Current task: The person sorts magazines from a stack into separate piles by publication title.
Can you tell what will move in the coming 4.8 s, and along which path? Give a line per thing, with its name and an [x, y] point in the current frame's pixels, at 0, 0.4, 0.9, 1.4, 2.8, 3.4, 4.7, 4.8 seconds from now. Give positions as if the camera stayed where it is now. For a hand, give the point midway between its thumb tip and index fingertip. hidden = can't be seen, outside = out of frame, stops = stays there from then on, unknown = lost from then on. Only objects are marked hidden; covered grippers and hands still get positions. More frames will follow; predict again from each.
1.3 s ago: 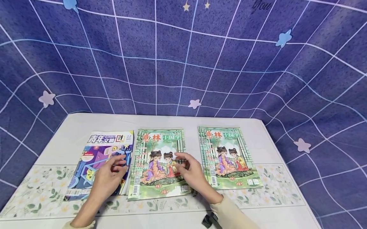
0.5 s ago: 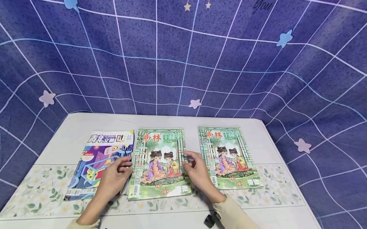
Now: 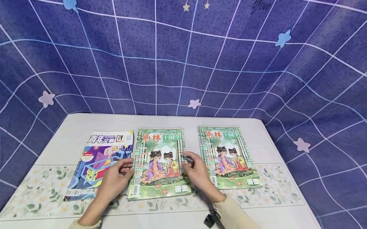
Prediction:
green magazine with two cartoon girls: [161, 162] [161, 162] [160, 162] [160, 161] [159, 161] [160, 161] [166, 157] [166, 157]
left hand: [130, 164] [132, 164] [136, 166] [137, 164] [133, 163] [133, 163] [140, 161] [141, 161]

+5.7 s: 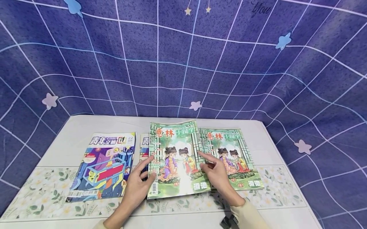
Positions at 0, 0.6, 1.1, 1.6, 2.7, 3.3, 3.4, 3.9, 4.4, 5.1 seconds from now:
green magazine with two cartoon girls: [177, 159] [187, 158] [195, 157] [198, 156] [214, 158] [218, 156] [219, 156] [221, 156] [225, 155] [231, 152]
left hand: [152, 163] [162, 163] [169, 162] [174, 161] [191, 162] [196, 161] [197, 161] [200, 161] [201, 163] [207, 162]
right hand: [195, 158] [205, 157] [213, 158] [217, 157] [231, 158] [237, 156] [237, 156] [240, 155] [244, 155] [250, 153]

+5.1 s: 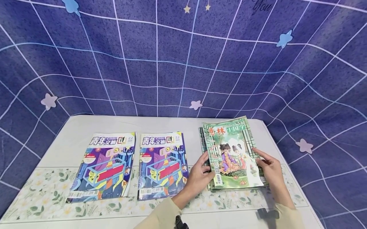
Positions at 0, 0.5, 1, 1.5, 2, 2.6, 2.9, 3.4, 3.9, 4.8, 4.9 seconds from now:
left hand: [208, 161] [208, 164] [213, 168] [215, 172] [215, 173] [214, 172] [214, 172] [213, 171] [210, 170] [197, 165] [196, 164]

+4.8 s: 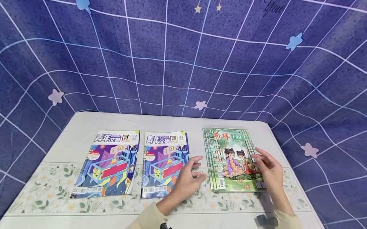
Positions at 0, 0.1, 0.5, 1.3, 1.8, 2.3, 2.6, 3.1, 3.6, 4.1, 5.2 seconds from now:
left hand: [201, 165] [200, 165] [192, 163] [173, 162] [165, 161] [156, 160] [151, 160] [145, 160] [142, 162] [143, 163] [143, 159]
right hand: [252, 153] [250, 153] [240, 154] [227, 158] [219, 160] [213, 161] [208, 163] [201, 163] [194, 165] [190, 165] [188, 164]

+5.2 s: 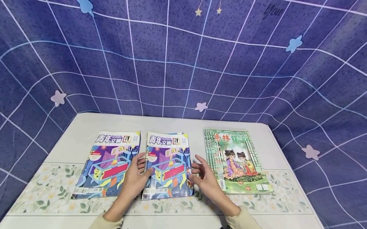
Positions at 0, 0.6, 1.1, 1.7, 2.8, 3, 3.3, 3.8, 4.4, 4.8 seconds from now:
purple illustrated magazine: [168, 165] [167, 163] [167, 162] [167, 162] [166, 160] [164, 160] [161, 158] [152, 158] [142, 157] [137, 157]
left hand: [144, 160] [149, 163] [148, 165] [148, 165] [145, 163] [144, 163] [139, 161] [131, 161] [121, 160] [115, 159]
right hand: [189, 165] [189, 165] [189, 165] [185, 170] [182, 171] [180, 170] [176, 170] [166, 171] [156, 171] [150, 170]

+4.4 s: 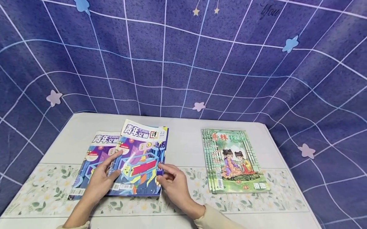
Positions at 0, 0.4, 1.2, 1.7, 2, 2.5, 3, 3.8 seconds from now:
purple illustrated magazine: [140, 157] [135, 157] [126, 156] [121, 155] [118, 157] [119, 158] stops
left hand: [118, 160] [112, 159] [104, 158] [98, 158] [96, 159] [95, 160] [92, 160] [91, 161]
right hand: [154, 171] [148, 170] [140, 167] [135, 166] [133, 168] stops

